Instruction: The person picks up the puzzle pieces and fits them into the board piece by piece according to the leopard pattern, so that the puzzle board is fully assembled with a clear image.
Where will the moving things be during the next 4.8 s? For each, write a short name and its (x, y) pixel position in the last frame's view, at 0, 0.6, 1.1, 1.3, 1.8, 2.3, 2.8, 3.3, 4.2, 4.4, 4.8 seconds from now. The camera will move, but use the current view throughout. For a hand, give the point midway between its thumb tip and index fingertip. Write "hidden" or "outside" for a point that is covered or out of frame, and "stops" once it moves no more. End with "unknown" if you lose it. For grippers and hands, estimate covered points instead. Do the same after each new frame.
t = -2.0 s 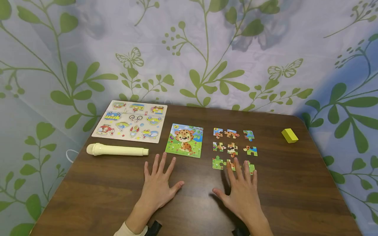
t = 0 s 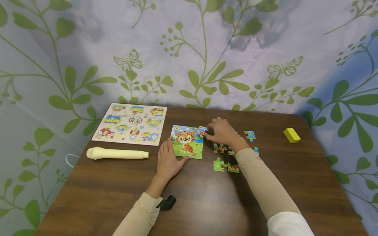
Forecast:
blue corner puzzle piece with leopard ear: (203, 131) (178, 130) stops
leopard forehead puzzle piece: (232, 134) (232, 134) (232, 134) (232, 134) (232, 134) (232, 134) (233, 135) (232, 134) (188, 132) stops
right hand: (209, 134) (184, 132) (183, 133) (183, 132) (210, 127) (242, 133) (240, 135) (238, 136) (195, 134) (194, 135) (192, 134)

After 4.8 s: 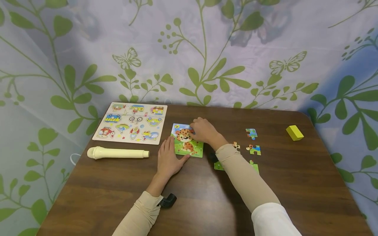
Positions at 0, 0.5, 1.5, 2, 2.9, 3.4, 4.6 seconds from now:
blue corner puzzle piece with leaves: (252, 133) (252, 133) (251, 134) (251, 134) (202, 131) (198, 131) (200, 129)
right hand: (193, 133) (189, 132) (234, 125) (256, 133) (203, 133) (198, 134) (225, 148)

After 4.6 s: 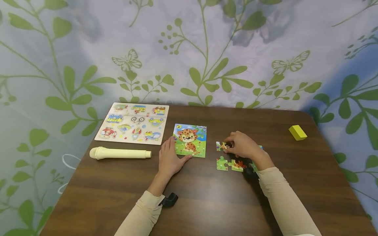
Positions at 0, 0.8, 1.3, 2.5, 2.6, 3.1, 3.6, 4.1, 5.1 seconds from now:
leopard cheek edge puzzle piece: (222, 146) (219, 145) (218, 144) (180, 138) stops
right hand: (226, 148) (225, 147) (225, 147) (186, 139) stops

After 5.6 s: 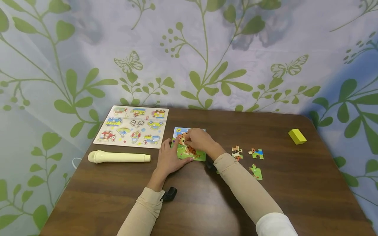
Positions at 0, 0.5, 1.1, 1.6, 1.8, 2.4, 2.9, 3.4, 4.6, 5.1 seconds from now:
leopard face puzzle piece: (237, 153) (237, 153) (237, 153) (237, 153) (236, 152) (235, 152) (228, 149) (189, 142) stops
right hand: (187, 145) (190, 143) (190, 146) (239, 150) (241, 155) (241, 155) (234, 152) (197, 144) (204, 135) (262, 151)

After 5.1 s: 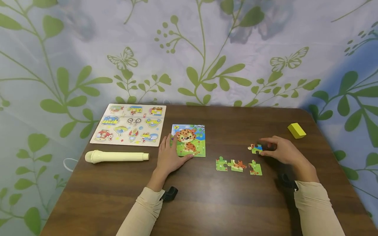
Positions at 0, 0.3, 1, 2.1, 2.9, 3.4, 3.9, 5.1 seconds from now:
blue-green puzzle piece with paw: (256, 149) (255, 149) (244, 148) (202, 141) stops
green grass corner puzzle piece: (221, 165) (221, 165) (221, 165) (221, 165) (221, 165) (221, 165) (221, 165) (178, 147)
right hand: (262, 147) (261, 152) (252, 146) (213, 144) (200, 142) (197, 141) (210, 148) (184, 148)

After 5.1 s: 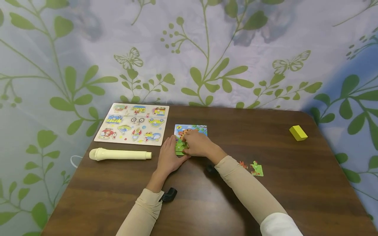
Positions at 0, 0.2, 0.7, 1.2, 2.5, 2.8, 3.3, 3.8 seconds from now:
right hand: (186, 148) (185, 149) (180, 147) (180, 147) (183, 150) (183, 150) (184, 149) (241, 169)

